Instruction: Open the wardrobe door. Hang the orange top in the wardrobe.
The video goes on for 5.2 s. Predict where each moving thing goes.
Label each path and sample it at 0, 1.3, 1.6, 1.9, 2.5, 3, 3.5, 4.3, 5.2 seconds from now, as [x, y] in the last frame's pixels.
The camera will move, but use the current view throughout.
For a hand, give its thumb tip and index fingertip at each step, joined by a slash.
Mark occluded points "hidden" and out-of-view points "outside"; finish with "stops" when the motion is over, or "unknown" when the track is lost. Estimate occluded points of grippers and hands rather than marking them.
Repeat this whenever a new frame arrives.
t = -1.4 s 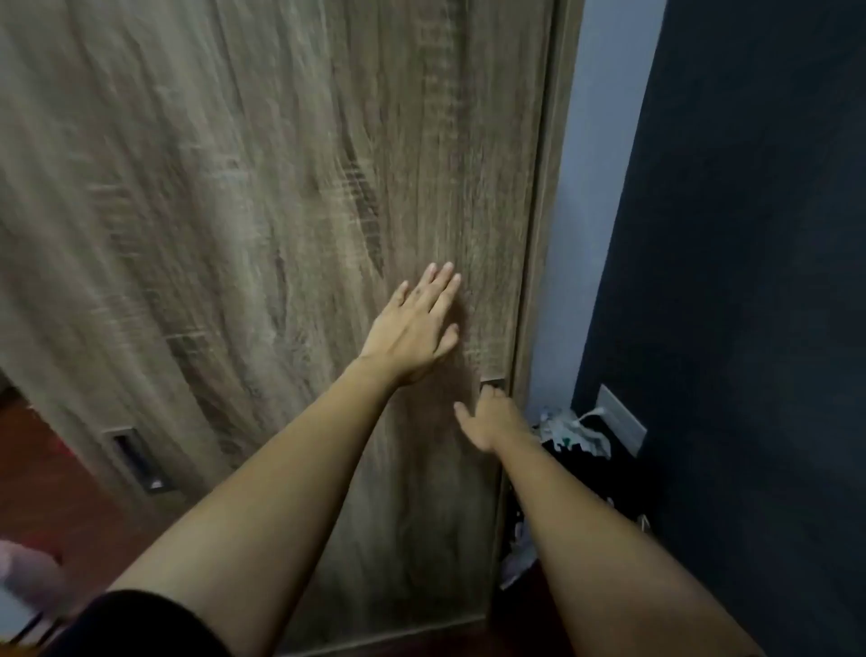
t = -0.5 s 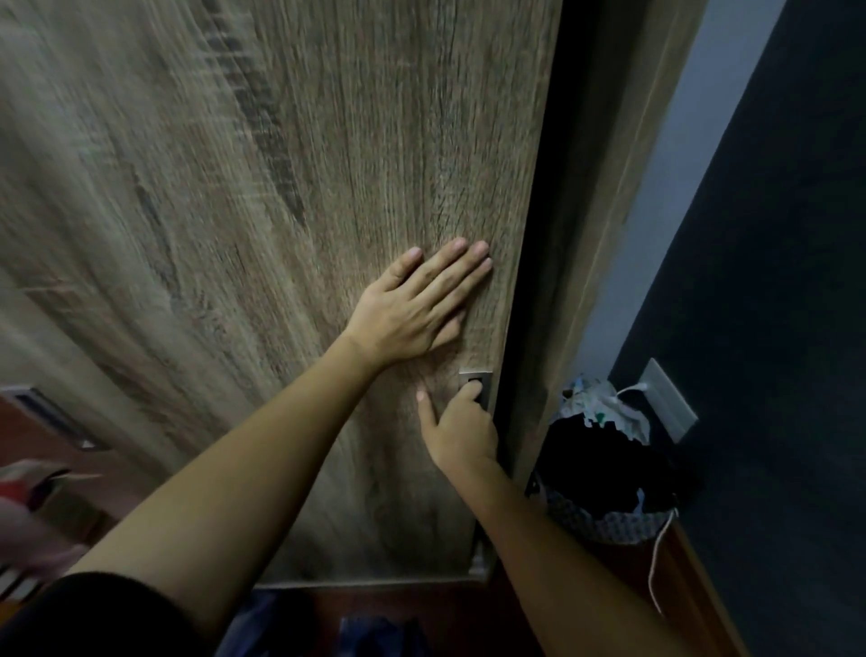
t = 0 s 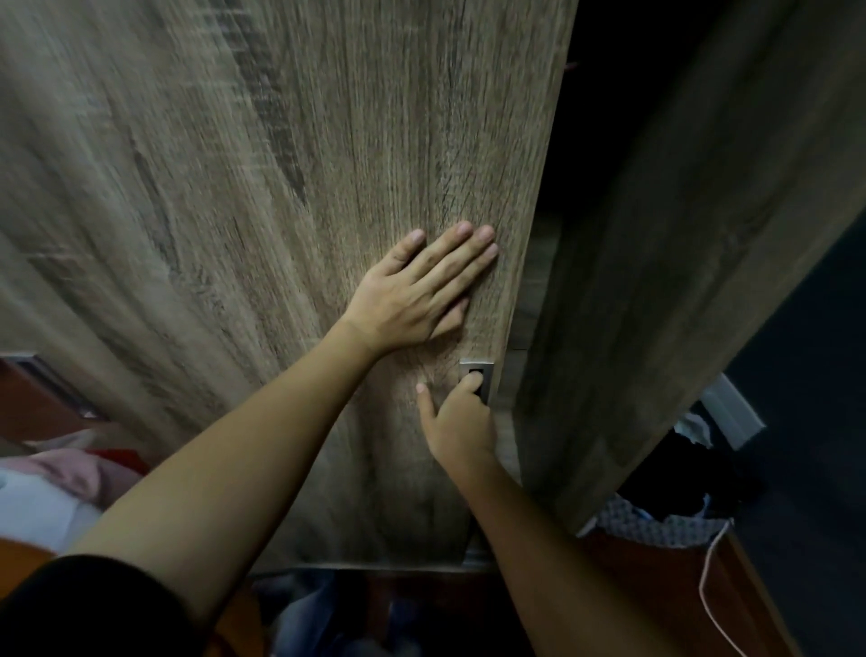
wooden sliding wardrobe door: [277, 244] outside outside outside outside stops
orange T-shirt: [27, 562] [27, 562] [27, 562] [27, 562] outside outside outside [264, 411] [365, 399]
left hand: [469, 295]/[494, 242] [135, 280]/[112, 232] [61, 276]/[64, 234] [41, 322]/[28, 262] outside outside outside [122, 229]/[100, 224] [189, 135]/[128, 174]
right hand: [424, 380]/[465, 374] [158, 399]/[207, 369] [131, 424]/[196, 376] [132, 438]/[160, 416] outside outside outside [215, 20]/outside [424, 101]/[430, 139]

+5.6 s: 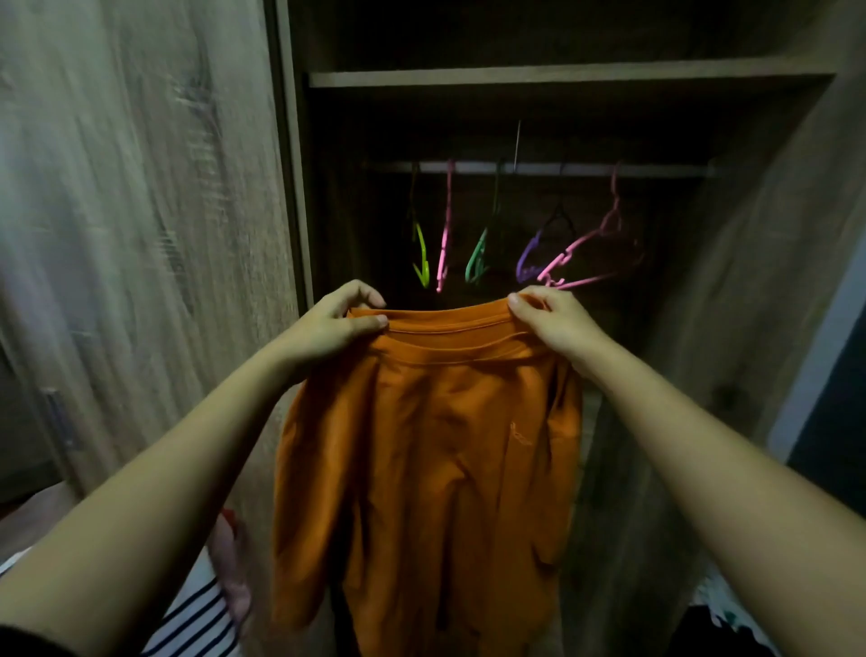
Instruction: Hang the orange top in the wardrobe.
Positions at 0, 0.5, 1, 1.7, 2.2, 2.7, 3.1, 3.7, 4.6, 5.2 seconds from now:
orange T-shirt: [433, 474] [445, 486] [426, 499] [464, 459] [515, 415] [503, 420] [470, 462] [415, 453] [406, 501] [432, 463]
lime green plastic hanger: [419, 244] [419, 244] [419, 244] [419, 244] [419, 229] [405, 230] [327, 321] [298, 374] [291, 350] [361, 325]
left hand: [386, 318]/[386, 305] [368, 336]/[387, 344] [345, 346]/[381, 326] [395, 270]/[389, 258] [427, 236]/[416, 238] [403, 251]/[395, 253] [275, 361]/[263, 378] [211, 413]/[192, 430] [349, 398]/[347, 386] [292, 451]/[284, 482]
right hand: [505, 296]/[499, 304] [553, 357]/[517, 352] [520, 367]/[497, 344] [507, 309]/[472, 295] [529, 281]/[497, 270] [517, 307]/[484, 292] [483, 340]/[460, 321] [393, 343]/[372, 310] [290, 308]/[331, 304] [356, 292]/[400, 284]

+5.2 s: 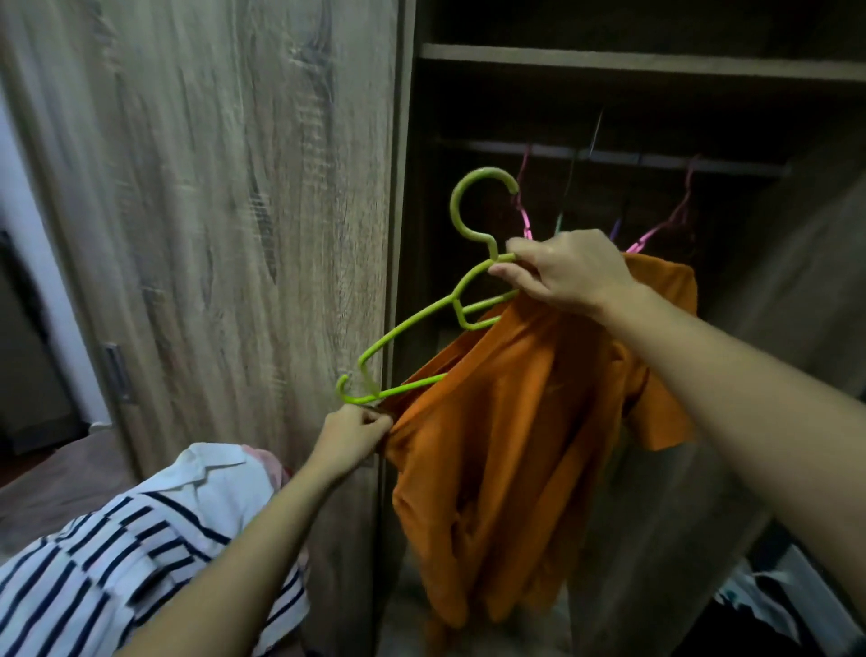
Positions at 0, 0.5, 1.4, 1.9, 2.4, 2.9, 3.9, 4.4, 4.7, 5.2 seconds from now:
orange T-shirt: [521, 433] [506, 463] [498, 486] [501, 462] [491, 433] [475, 416] [468, 416] [408, 412] [407, 406] [463, 348]
lime green plastic hanger: [483, 298] [498, 335] [524, 328] [537, 307] [542, 276] [538, 263] [516, 256] [499, 254] [483, 233] [493, 176]
left hand: [387, 415]/[385, 443] [395, 359]/[389, 365] [480, 345]/[479, 324] [492, 313]/[474, 319] [471, 278]/[448, 277] [467, 248]/[465, 256] [413, 268]/[412, 278] [401, 259]/[384, 269] [438, 260]/[407, 264] [499, 246]/[499, 207]
right hand: [497, 266]/[517, 262] [515, 309]/[536, 305] [542, 298]/[553, 314] [561, 276]/[557, 289] [597, 276]/[602, 289] [612, 276]/[602, 282] [611, 273]/[593, 273] [503, 241]/[498, 237] [436, 218]/[451, 215] [468, 196]/[468, 186]

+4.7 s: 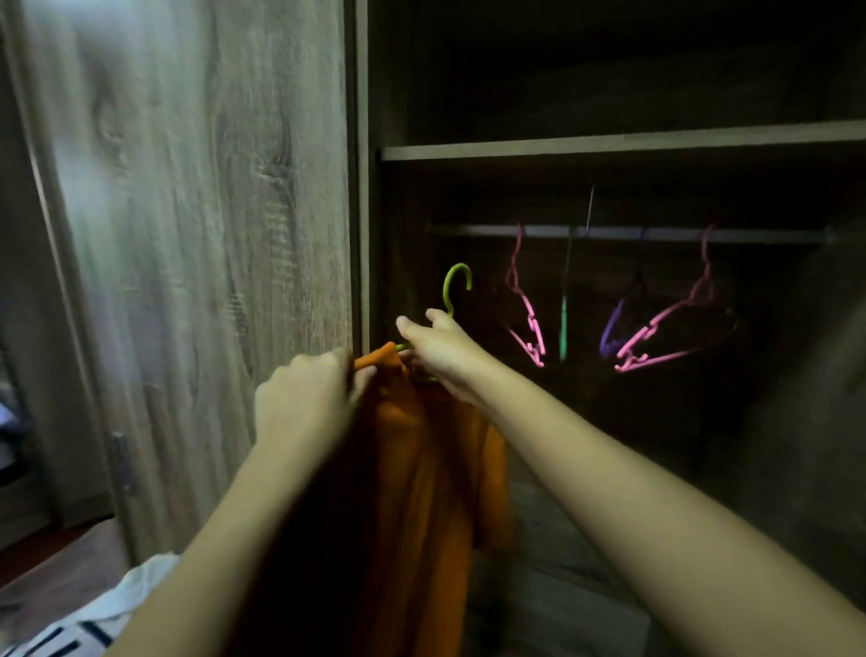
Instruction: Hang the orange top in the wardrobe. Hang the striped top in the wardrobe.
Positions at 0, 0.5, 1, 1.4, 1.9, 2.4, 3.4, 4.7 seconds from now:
orange T-shirt: [392, 515] [466, 441] [462, 411] [456, 432] [432, 469] stops
lime green plastic hanger: [440, 332] [466, 269] [472, 259] [468, 257] hidden hidden hidden hidden
white top with dark stripes: [101, 616] [101, 616] [101, 616] [101, 616] [101, 616] outside outside outside
left hand: [382, 366]/[353, 370] [470, 342]/[470, 299] [482, 327]/[490, 298] [478, 323]/[456, 293] [227, 508]/[227, 475] outside outside [177, 420]/[229, 378]
right hand: [393, 317]/[423, 308] [451, 283]/[453, 273] [460, 272]/[455, 277] [456, 256]/[458, 257] [268, 403]/[261, 408] [103, 582]/[127, 566] [115, 506]/[98, 504] [400, 330]/[392, 324]

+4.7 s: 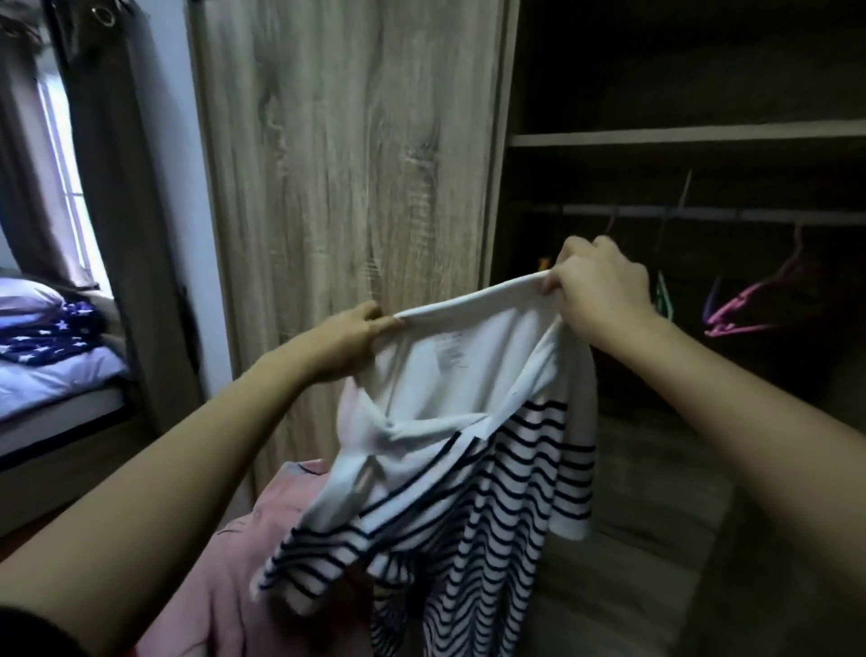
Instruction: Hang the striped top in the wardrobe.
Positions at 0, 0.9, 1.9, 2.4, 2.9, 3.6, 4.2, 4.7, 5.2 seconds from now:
white top with dark stripes: [453, 467] [524, 487] [669, 480] [734, 420] [685, 443] [615, 529] [598, 507] [667, 504] [698, 517]
pink plastic hanger: [612, 224] [612, 224] [612, 224] [638, 272] [643, 267] [502, 352] [563, 381] [592, 363] [666, 391]
left hand: [367, 347]/[401, 318] [411, 325]/[412, 319] [586, 311]/[582, 315] [631, 268]/[603, 279] [609, 266]/[598, 280] [435, 367]/[410, 393] [501, 398]/[490, 415] [586, 480]/[581, 454] [543, 492]/[540, 452]
right hand: [556, 282]/[543, 278] [661, 364]/[642, 362] [702, 337]/[675, 340] [752, 323]/[712, 311] [710, 359]/[673, 336] [663, 397]/[656, 400] [586, 374]/[574, 356] [596, 319]/[613, 343] [664, 350]/[703, 369]

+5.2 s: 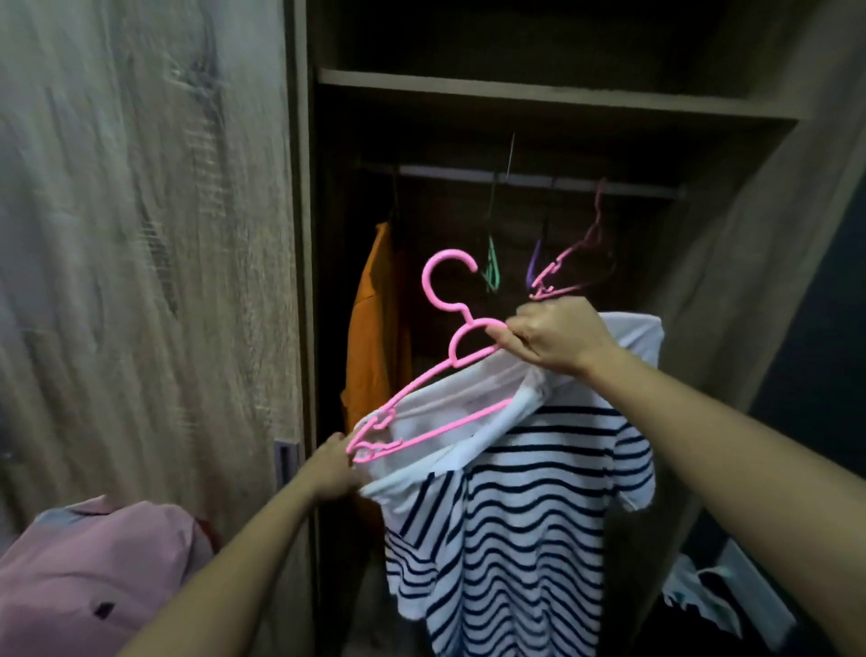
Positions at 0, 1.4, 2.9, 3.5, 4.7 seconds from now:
white top with dark stripes: [521, 481] [449, 470] [344, 461] [405, 393] [416, 424]
pink plastic hanger: [476, 368] [481, 314] [406, 297] [450, 228] [451, 178]
left hand: [383, 482]/[384, 436] [368, 333]/[375, 317] [329, 304]/[309, 322] [439, 276]/[441, 260] [398, 268]/[379, 232]
right hand: [486, 319]/[523, 334] [526, 304]/[566, 317] [413, 289]/[412, 307] [418, 236]/[427, 244] [408, 207]/[402, 195]

